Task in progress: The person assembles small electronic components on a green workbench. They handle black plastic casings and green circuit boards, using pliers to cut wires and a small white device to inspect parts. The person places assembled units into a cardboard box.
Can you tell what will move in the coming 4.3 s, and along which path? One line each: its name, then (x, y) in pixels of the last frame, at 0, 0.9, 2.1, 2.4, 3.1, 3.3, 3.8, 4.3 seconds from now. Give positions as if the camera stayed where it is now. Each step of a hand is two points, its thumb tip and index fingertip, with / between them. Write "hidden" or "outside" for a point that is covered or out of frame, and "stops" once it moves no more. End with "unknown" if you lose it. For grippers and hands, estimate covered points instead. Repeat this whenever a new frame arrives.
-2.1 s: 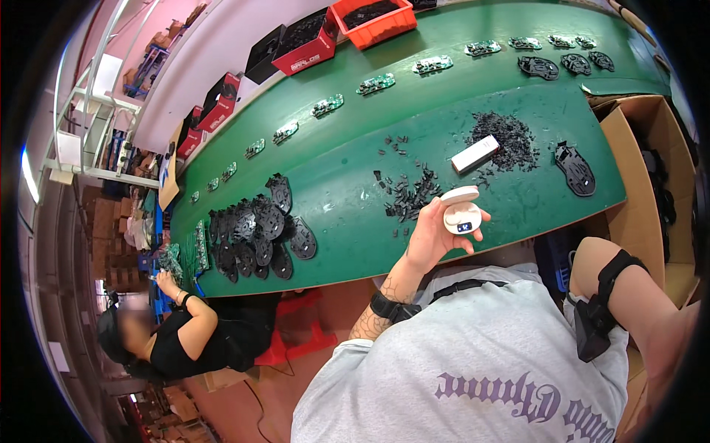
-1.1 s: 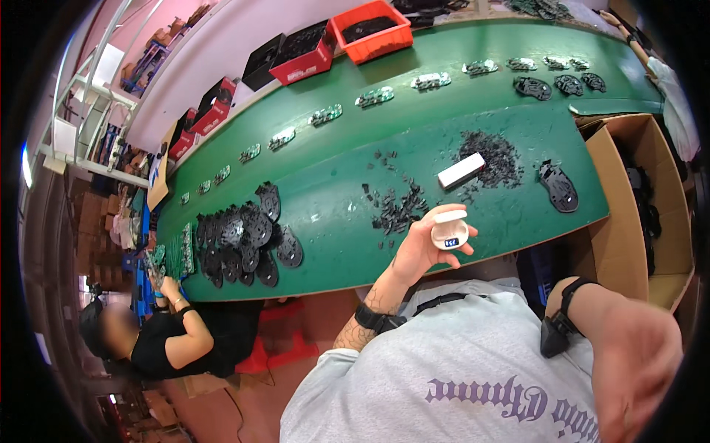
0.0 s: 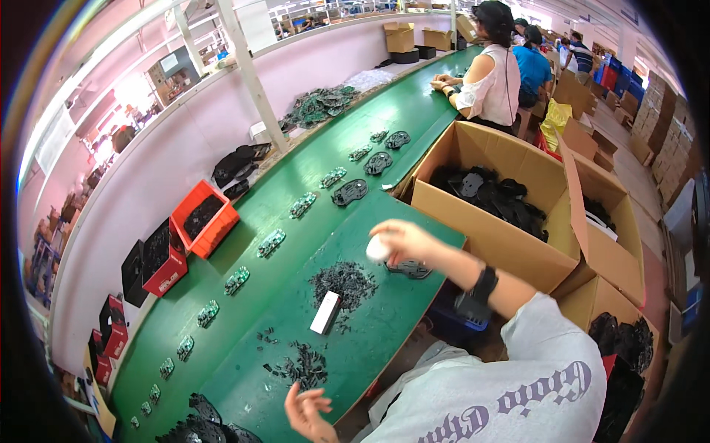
white earbud charging case: (378, 249) (419, 126) (408, 112) (392, 88) stops
black plastic mouse base: (410, 267) (410, 267) (410, 267) (410, 267) (410, 267) (410, 267) (404, 261) (338, 366)
left hand: (308, 397)/(299, 384) outside outside outside outside outside (277, 420)/(276, 412) (341, 376)/(346, 363)
right hand: (380, 237)/(374, 236) (426, 123)/(428, 125) (422, 108)/(423, 109) (425, 103)/(438, 105) (408, 75)/(415, 72) (389, 158)/(381, 148) (411, 271)/(416, 236) (351, 378)/(334, 345)

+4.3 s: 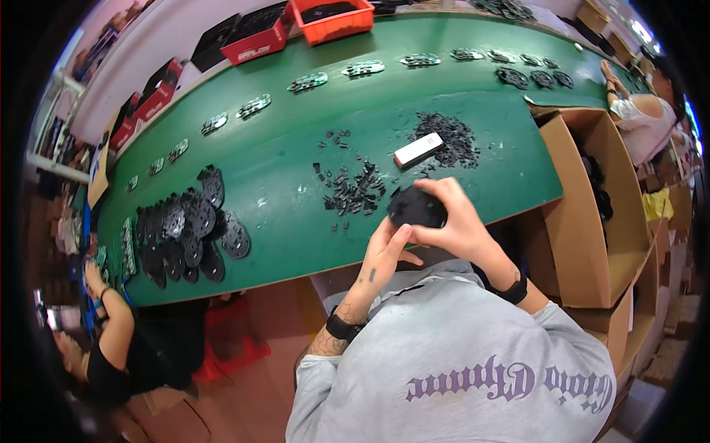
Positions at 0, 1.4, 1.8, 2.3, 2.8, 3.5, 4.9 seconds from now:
black plastic mouse base: (416, 208) (354, 193) (366, 175) (412, 168) (481, 80) (490, 72) (537, 59)
black plastic mouse base: (233, 235) (233, 235) (233, 235) (233, 235) (233, 235) (233, 235) (284, 216)
left hand: (405, 223)/(412, 214) (351, 200)/(354, 197) (365, 188)/(365, 183) (396, 179)/(394, 173) (290, 213)/(284, 198) (205, 223)/(200, 214) (262, 218)/(246, 210)
right hand: (415, 230)/(421, 186) (389, 172)/(389, 165) (391, 170)/(392, 165) (410, 170)/(402, 165) (482, 75)/(499, 67) (499, 59)/(504, 59) (410, 182)/(406, 175)

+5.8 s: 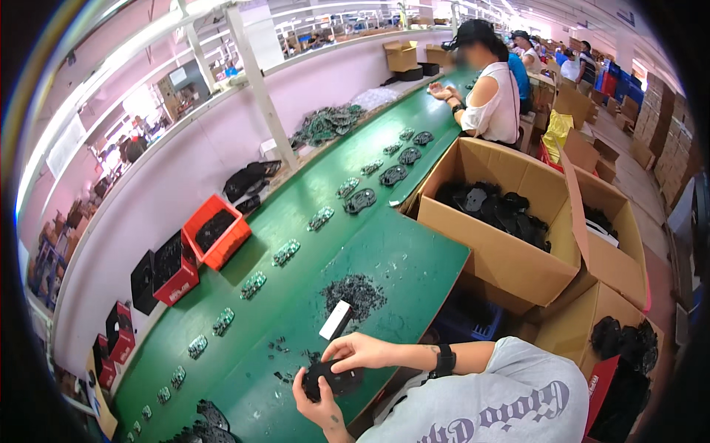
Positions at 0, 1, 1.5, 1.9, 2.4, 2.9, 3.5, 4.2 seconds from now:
black plastic mouse base: (333, 378) (347, 299) (361, 276) (358, 247) (339, 229) (341, 226) (336, 231) (328, 239)
left hand: (321, 378)/(303, 368) (307, 383)/(288, 368) (304, 382)/(287, 368) (302, 388)/(286, 373) (286, 403)/(270, 392) (391, 429)/(422, 400) outside (193, 428)/(180, 422)
right hand: (335, 371)/(325, 362) (344, 290)/(343, 281) (357, 267)/(360, 262) (356, 240)/(359, 232) (338, 220)/(348, 210) (346, 212)/(355, 205) (328, 236)/(322, 229) (322, 360)/(320, 359)

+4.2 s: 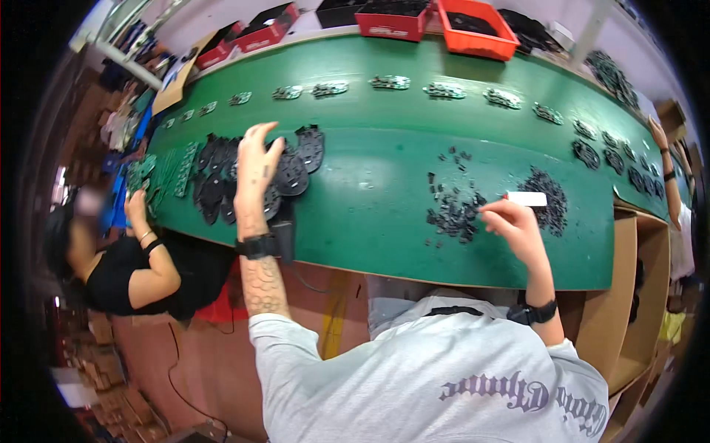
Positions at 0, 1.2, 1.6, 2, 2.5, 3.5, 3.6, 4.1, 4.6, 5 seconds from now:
black plastic mouse base: (288, 171) (456, 202) (484, 203) (536, 156) (560, 146) (569, 148) stops
black plastic mouse base: (309, 147) (309, 147) (309, 147) (309, 147) (309, 147) (372, 210) (381, 211) (432, 201) (465, 198) (483, 174)
left hand: (283, 138)/(276, 123) (424, 188)/(417, 171) (469, 199)/(466, 176) (416, 163)/(401, 139) (351, 179)/(329, 160) (358, 200)/(351, 186) (365, 203)/(357, 191) (425, 198)/(413, 177) (455, 195)/(447, 170) (449, 195)/(436, 158)
right hand: (490, 215)/(485, 211) (467, 203)/(469, 196) (484, 210)/(485, 198) (537, 149)/(533, 141) (563, 138)/(575, 136) (445, 159)/(444, 156) (440, 164)/(437, 161) (450, 189)/(448, 185) (467, 193)/(462, 184) (489, 165)/(482, 157)

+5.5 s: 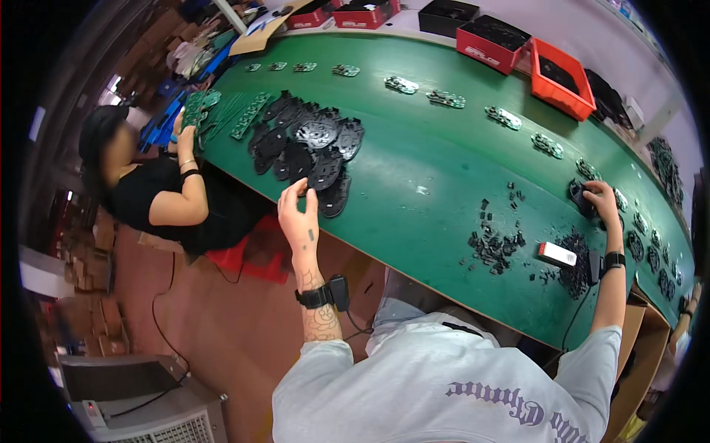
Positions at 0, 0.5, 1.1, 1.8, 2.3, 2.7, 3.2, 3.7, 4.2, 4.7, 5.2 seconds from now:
black plastic mouse base: (581, 197) (601, 211) stops
black plastic mouse base: (325, 168) (324, 168) (381, 185) (485, 226) (525, 180) (558, 175) (579, 188) stops
black plastic mouse base: (334, 194) (334, 194) (334, 194) (334, 194) (334, 194) (341, 186) (368, 219) (457, 226) (507, 232) (527, 156) (554, 169)
left hand: (312, 190)/(304, 178) (324, 157)/(323, 142) (364, 179)/(354, 161) (476, 227)/(472, 199) (435, 194)/(430, 171) (338, 188)/(331, 165) (360, 207)/(349, 193) (446, 214)/(440, 202) (493, 219)/(487, 205) (421, 212)/(416, 189) (404, 217)/(403, 195)
right hand: (587, 194)/(588, 184) (559, 193)/(559, 187) (525, 204)/(527, 200) (497, 219)/(498, 214) (534, 174)/(529, 164) (568, 172)/(568, 165) (521, 201)/(518, 192) (511, 214)/(514, 210) (506, 223)/(511, 210) (518, 142)/(519, 138) (546, 143)/(554, 138)

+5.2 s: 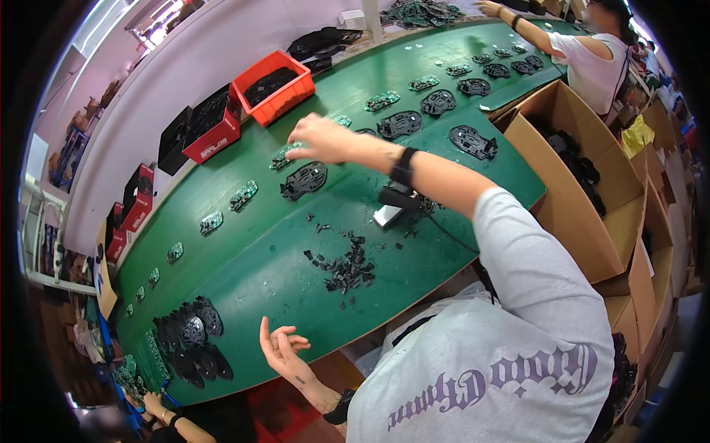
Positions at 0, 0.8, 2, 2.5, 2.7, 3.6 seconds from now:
black plastic mouse base: (473, 142) (464, 139) (470, 140) (465, 140) (460, 142) (366, 290)
left hand: (279, 334)/(265, 319) (334, 305)/(337, 292) (331, 305)/(334, 294) (339, 305)/(343, 292) (340, 309)/(345, 295) (366, 300)/(363, 285)
right hand: (295, 158)/(299, 142) (474, 160)/(471, 143) (486, 146)/(487, 133) (484, 137)/(497, 135) (482, 140)/(487, 133) (417, 232)/(418, 227)

